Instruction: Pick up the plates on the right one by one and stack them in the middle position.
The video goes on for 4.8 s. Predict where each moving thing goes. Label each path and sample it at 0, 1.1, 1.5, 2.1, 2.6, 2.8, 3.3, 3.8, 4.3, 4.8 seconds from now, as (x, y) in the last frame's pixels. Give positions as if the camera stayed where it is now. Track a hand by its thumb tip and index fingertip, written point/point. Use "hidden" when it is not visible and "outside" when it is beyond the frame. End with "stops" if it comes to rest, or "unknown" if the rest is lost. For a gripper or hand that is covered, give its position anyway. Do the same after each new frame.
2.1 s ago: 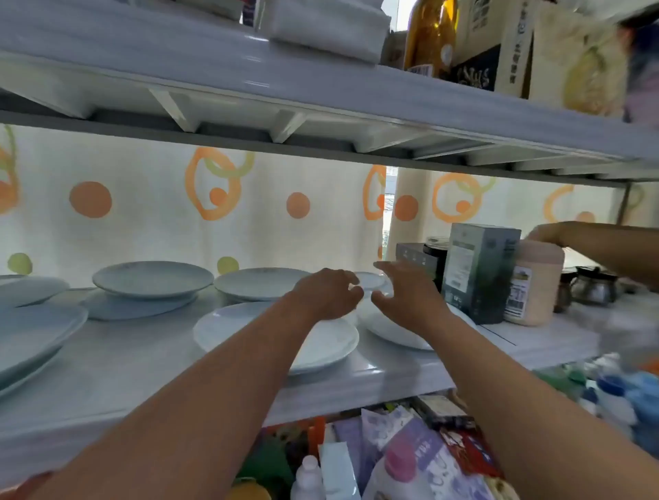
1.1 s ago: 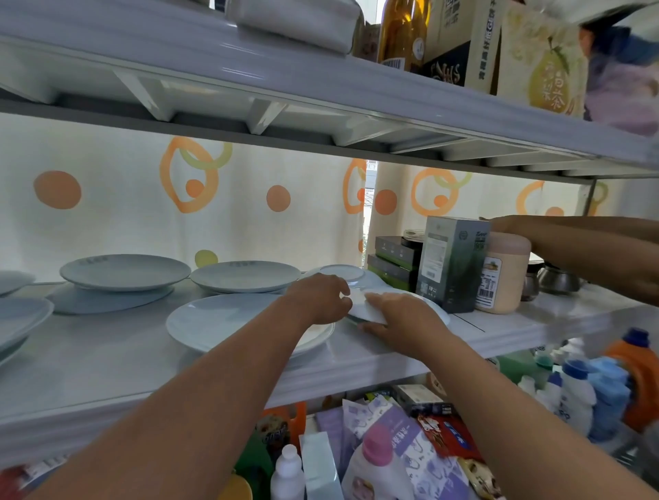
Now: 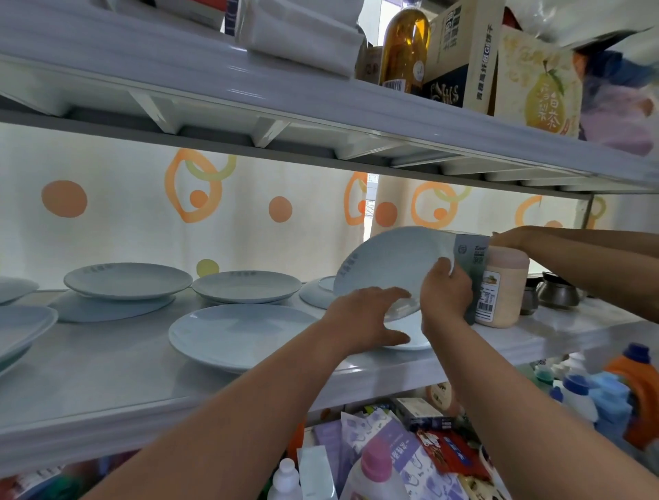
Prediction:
small pale blue plate: (396, 270) (393, 321) stops
left hand: (408, 329)/(409, 290) (395, 341)/(407, 334) (405, 315)/(405, 316) (308, 273)/(310, 266) (313, 272)/(312, 273) (308, 270)/(307, 269) (301, 269)/(302, 267) (302, 270)/(302, 269) (297, 271)/(298, 268) (296, 271)/(298, 269)
right hand: (450, 261)/(435, 261) (436, 320)/(441, 319) (435, 287)/(438, 295) (327, 300)/(331, 274) (325, 311)/(316, 285) (326, 314)/(314, 287) (317, 313)/(316, 293) (315, 310)/(311, 288) (321, 289)/(315, 281) (327, 281)/(322, 277)

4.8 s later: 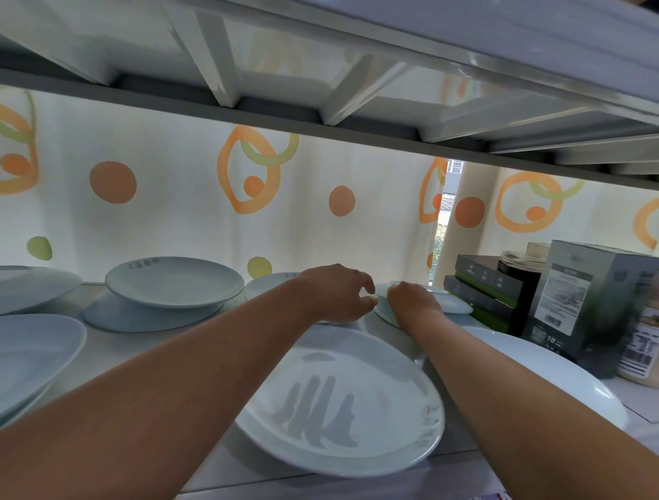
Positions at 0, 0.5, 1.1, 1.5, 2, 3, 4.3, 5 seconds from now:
small pale blue plate: (424, 299) (391, 265) (433, 232) (485, 296) (519, 357) (515, 368) stops
small pale blue plate: (438, 321) (438, 321) (438, 321) (438, 321) (438, 321) (438, 321) (421, 309) (399, 270)
left hand: (379, 292)/(377, 285) (379, 293)/(378, 283) (432, 301)/(435, 268) (484, 327)/(499, 321) (500, 372)/(519, 370) (425, 318)/(429, 310) (373, 296)/(377, 293) (372, 294)/(379, 285)
right hand: (405, 298)/(397, 291) (398, 270)/(393, 250) (501, 243)/(486, 249) (562, 317)/(573, 303) (573, 365)/(577, 349) (466, 317)/(472, 298) (388, 318)/(383, 302) (408, 276)/(405, 254)

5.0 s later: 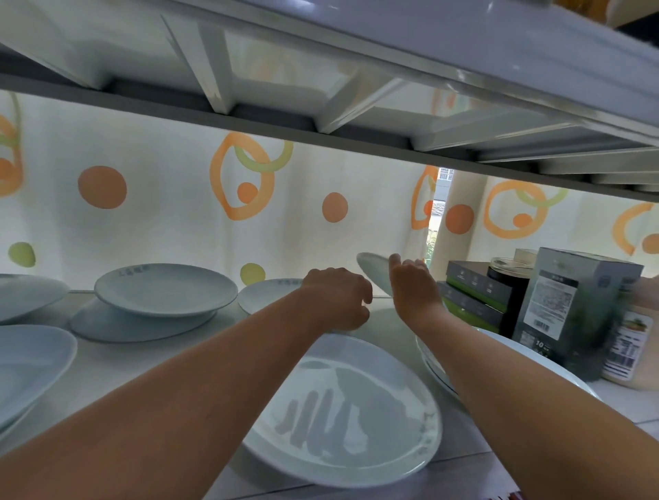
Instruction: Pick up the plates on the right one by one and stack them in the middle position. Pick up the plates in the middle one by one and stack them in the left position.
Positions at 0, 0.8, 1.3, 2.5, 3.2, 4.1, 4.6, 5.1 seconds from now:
small pale blue plate: (393, 277) (474, 275) (562, 366) (535, 373) stops
pale blue plate with lettering: (286, 295) (286, 295) (286, 295) (286, 295) (286, 295) (310, 299) (314, 279) (328, 268)
left hand: (368, 301)/(374, 292) (467, 321)/(482, 301) (526, 393)/(560, 381) (484, 349)/(473, 339) (277, 308)/(275, 307) (283, 302)/(287, 306) (281, 298)/(286, 297) (275, 299)/(294, 283)
right hand: (402, 283)/(399, 261) (545, 287)/(545, 276) (621, 367)/(624, 350) (511, 333)/(513, 334) (362, 302)/(358, 307) (344, 305)/(354, 297) (352, 295)/(351, 279) (380, 297)/(369, 277)

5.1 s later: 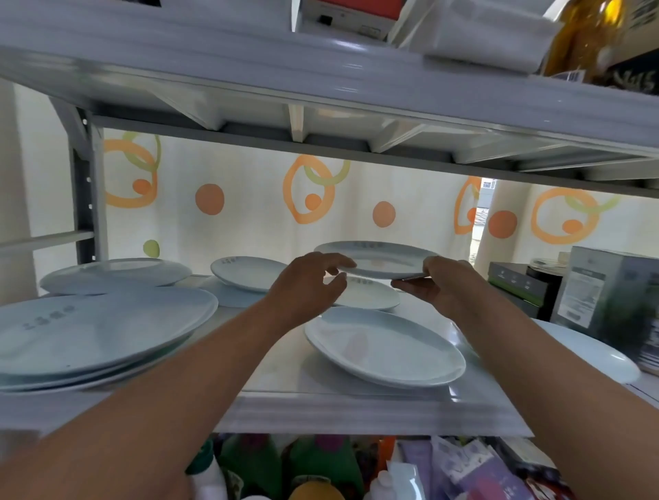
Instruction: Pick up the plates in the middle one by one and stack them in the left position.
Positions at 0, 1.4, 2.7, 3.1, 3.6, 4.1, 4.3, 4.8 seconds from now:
pale blue plate with lettering: (379, 259) (165, 269) (108, 314) (85, 326) stops
left hand: (343, 272)/(356, 262) (53, 314)/(84, 304) outside (189, 270)/(200, 266) (330, 268)/(333, 278) (324, 282)/(333, 292) (329, 283)/(330, 291) (323, 286)/(326, 294)
right hand: (420, 276)/(412, 263) (192, 286)/(193, 270) (149, 306)/(154, 307) (223, 275)/(218, 281) (370, 273)/(367, 276) (391, 290)/(393, 295) (383, 293)/(388, 300) (394, 299)/(391, 295)

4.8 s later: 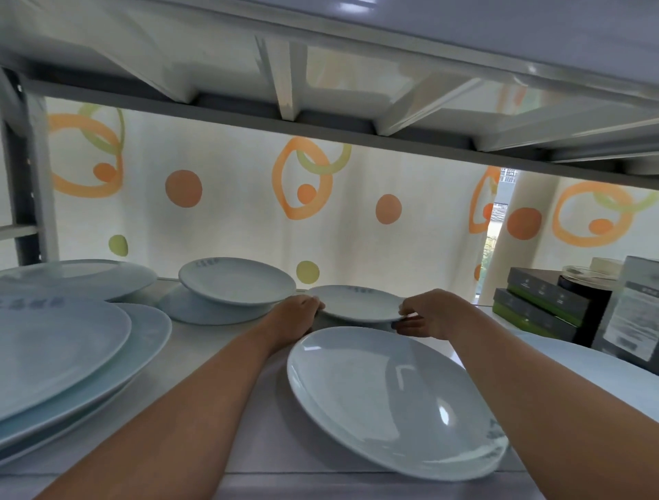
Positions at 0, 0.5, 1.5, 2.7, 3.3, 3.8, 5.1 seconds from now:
small pale blue plate: (357, 303) (365, 301) (552, 320) (562, 367) stops
large pale blue plate: (396, 401) (396, 401) (396, 401) (396, 401) (396, 401) (393, 388) (154, 285)
left hand: (317, 299)/(320, 308) (317, 286)/(333, 293) (511, 311)/(503, 316) (544, 368)/(535, 356) (329, 333)/(324, 323) (311, 329)/(305, 328) outside/(27, 240)
right hand: (403, 315)/(399, 310) (406, 309)/(404, 301) (623, 352)/(606, 336) (594, 367)/(591, 366) (484, 385)/(505, 412) (489, 397)/(492, 396) (245, 291)/(245, 291)

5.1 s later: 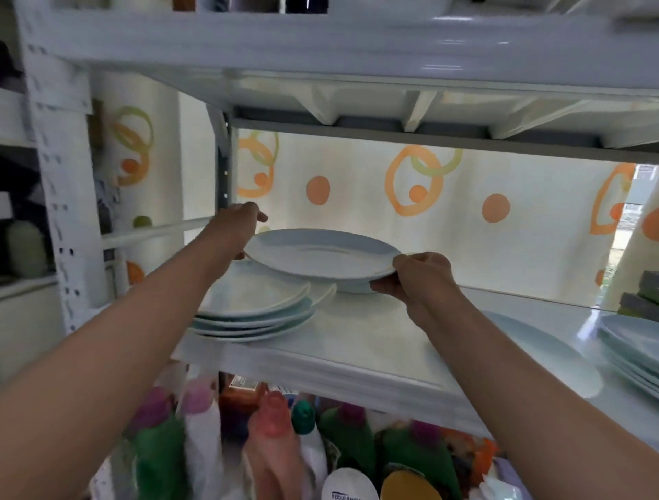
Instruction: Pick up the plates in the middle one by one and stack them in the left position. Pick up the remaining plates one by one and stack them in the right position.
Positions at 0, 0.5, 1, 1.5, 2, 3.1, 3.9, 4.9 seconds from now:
large pale blue plate: (323, 254) (254, 269) (253, 275) (248, 276) (248, 276) (248, 276) hidden hidden
small pale blue plate: (525, 354) (525, 354) (525, 354) (525, 354) (525, 354) (540, 305) outside outside
left hand: (249, 210)/(269, 218) (162, 230)/(186, 237) (164, 230)/(188, 242) (310, 223)/(317, 232) (448, 307)/(450, 315) (447, 270)/(461, 275) outside outside
right hand: (392, 258)/(392, 258) (316, 269)/(320, 261) (311, 264)/(319, 269) (360, 268)/(356, 275) (517, 313)/(505, 313) (644, 342)/(604, 318) outside outside

